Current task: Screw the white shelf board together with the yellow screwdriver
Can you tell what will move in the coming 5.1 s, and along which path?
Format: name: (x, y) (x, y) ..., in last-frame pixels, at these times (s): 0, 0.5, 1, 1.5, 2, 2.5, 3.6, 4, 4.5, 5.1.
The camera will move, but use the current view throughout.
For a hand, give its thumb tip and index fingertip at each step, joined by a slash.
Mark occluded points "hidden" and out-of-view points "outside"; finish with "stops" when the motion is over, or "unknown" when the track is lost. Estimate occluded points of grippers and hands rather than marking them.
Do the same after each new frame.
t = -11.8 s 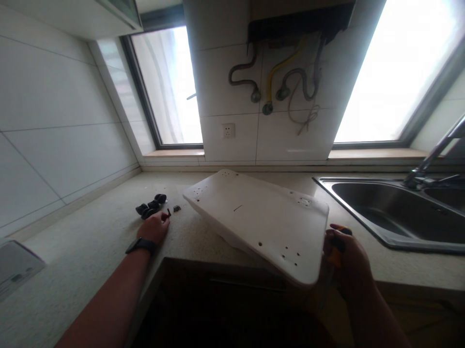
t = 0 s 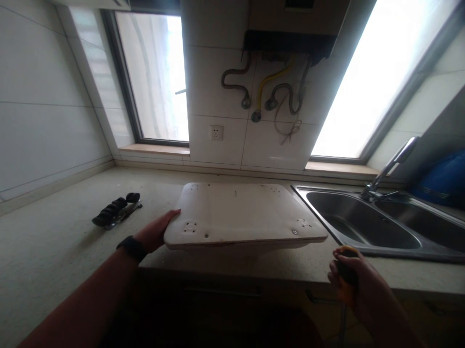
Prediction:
yellow and black screwdriver: (347, 282) (326, 209) (230, 187) (210, 194) (206, 192) (200, 188) stops
left hand: (180, 215)/(181, 211) (175, 216)/(181, 216) (176, 213)/(187, 216) (174, 213)/(186, 216) (165, 205)/(174, 212) (207, 224)/(214, 219) (209, 224)/(214, 221) (212, 224)/(210, 227) (214, 223)/(206, 225) (210, 226)/(214, 224)
right hand: (334, 254)/(338, 254) (339, 183)/(342, 181) (243, 163)/(235, 157) (216, 173)/(212, 166) (189, 185)/(213, 173) (201, 190)/(194, 164) (203, 186)/(197, 156) (192, 187)/(192, 158) (201, 183)/(196, 160) (206, 188)/(197, 161)

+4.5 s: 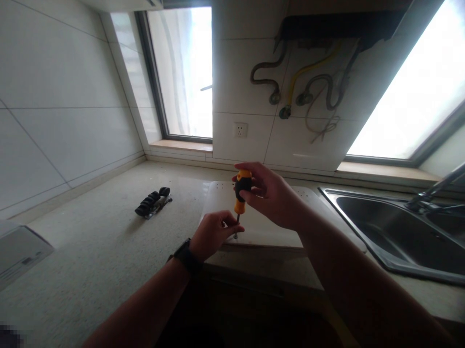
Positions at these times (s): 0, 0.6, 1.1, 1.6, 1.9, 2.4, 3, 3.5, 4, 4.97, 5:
yellow and black screwdriver: (241, 198) (242, 199) (244, 201) (242, 198) (242, 198) (241, 197) (243, 198) (241, 198) (254, 190) (289, 220) (288, 220)
left hand: (246, 228)/(237, 229) (243, 232)/(245, 228) (244, 231)/(239, 231) (244, 230)/(234, 229) (245, 230)/(233, 228) (241, 230)/(244, 226) (244, 231)/(238, 229) (246, 232)/(236, 229) (236, 241)/(239, 230) stops
right hand: (241, 195)/(235, 170) (245, 200)/(237, 172) (235, 196)/(232, 171) (243, 194)/(239, 172) (244, 193)/(237, 170) (244, 196)/(238, 169) (237, 201)/(232, 169) (246, 201)/(234, 172) (260, 191)/(254, 163) (300, 215)/(299, 197) (300, 215)/(299, 198)

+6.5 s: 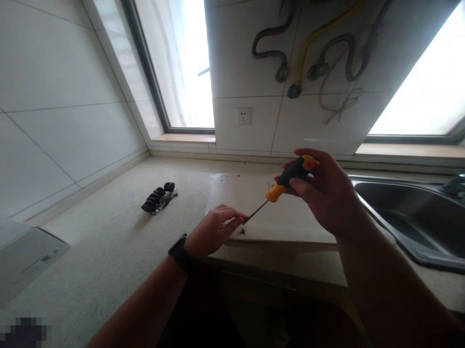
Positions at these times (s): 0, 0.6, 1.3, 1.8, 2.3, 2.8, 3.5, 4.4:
yellow and black screwdriver: (283, 184) (260, 189) (250, 194) (249, 190) (248, 194) (249, 195) (251, 197) (288, 189)
left hand: (244, 221)/(249, 219) (245, 222)/(250, 219) (250, 225)/(246, 223) (250, 223)/(253, 216) (251, 225)/(250, 223) (256, 227)/(242, 222) (252, 227)/(244, 225) (243, 234)/(247, 233)
right hand: (290, 179)/(295, 154) (263, 188)/(260, 159) (240, 192)/(238, 160) (254, 189)/(245, 162) (244, 193)/(238, 168) (238, 199)/(234, 167) (239, 200)/(235, 162) (295, 185)/(298, 156)

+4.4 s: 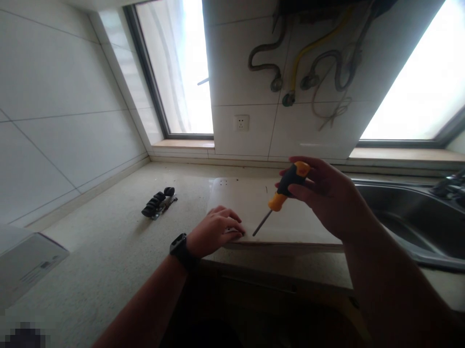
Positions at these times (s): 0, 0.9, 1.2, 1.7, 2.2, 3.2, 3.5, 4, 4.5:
yellow and black screwdriver: (283, 191) (291, 214) (289, 217) (288, 220) (288, 220) stops
small dark screw: (242, 234) (242, 232) (243, 231) (242, 231) (243, 231) (220, 205) (179, 202) (167, 213) (166, 215)
left hand: (242, 236)/(246, 235) (245, 234)/(246, 234) (248, 238)/(246, 226) (247, 236)/(242, 227) (240, 234)/(247, 230) (220, 204)/(218, 204) (180, 203)/(179, 202) (168, 214)/(165, 215) (167, 214)/(164, 220)
right hand: (289, 187)/(291, 161) (299, 205)/(299, 194) (298, 208)/(296, 196) (296, 209)/(294, 198) (296, 210)/(293, 198) stops

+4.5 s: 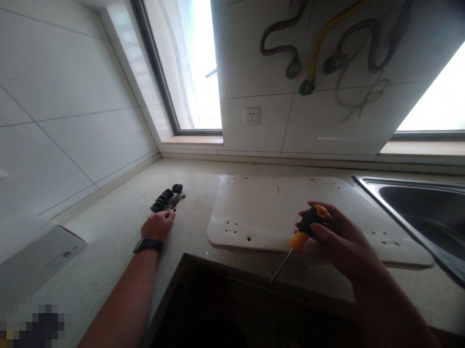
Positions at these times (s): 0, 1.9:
yellow and black screwdriver: (304, 232) outside
left hand: (174, 212)/(172, 217) (214, 219)/(217, 222)
right hand: (313, 221)/(310, 205) outside

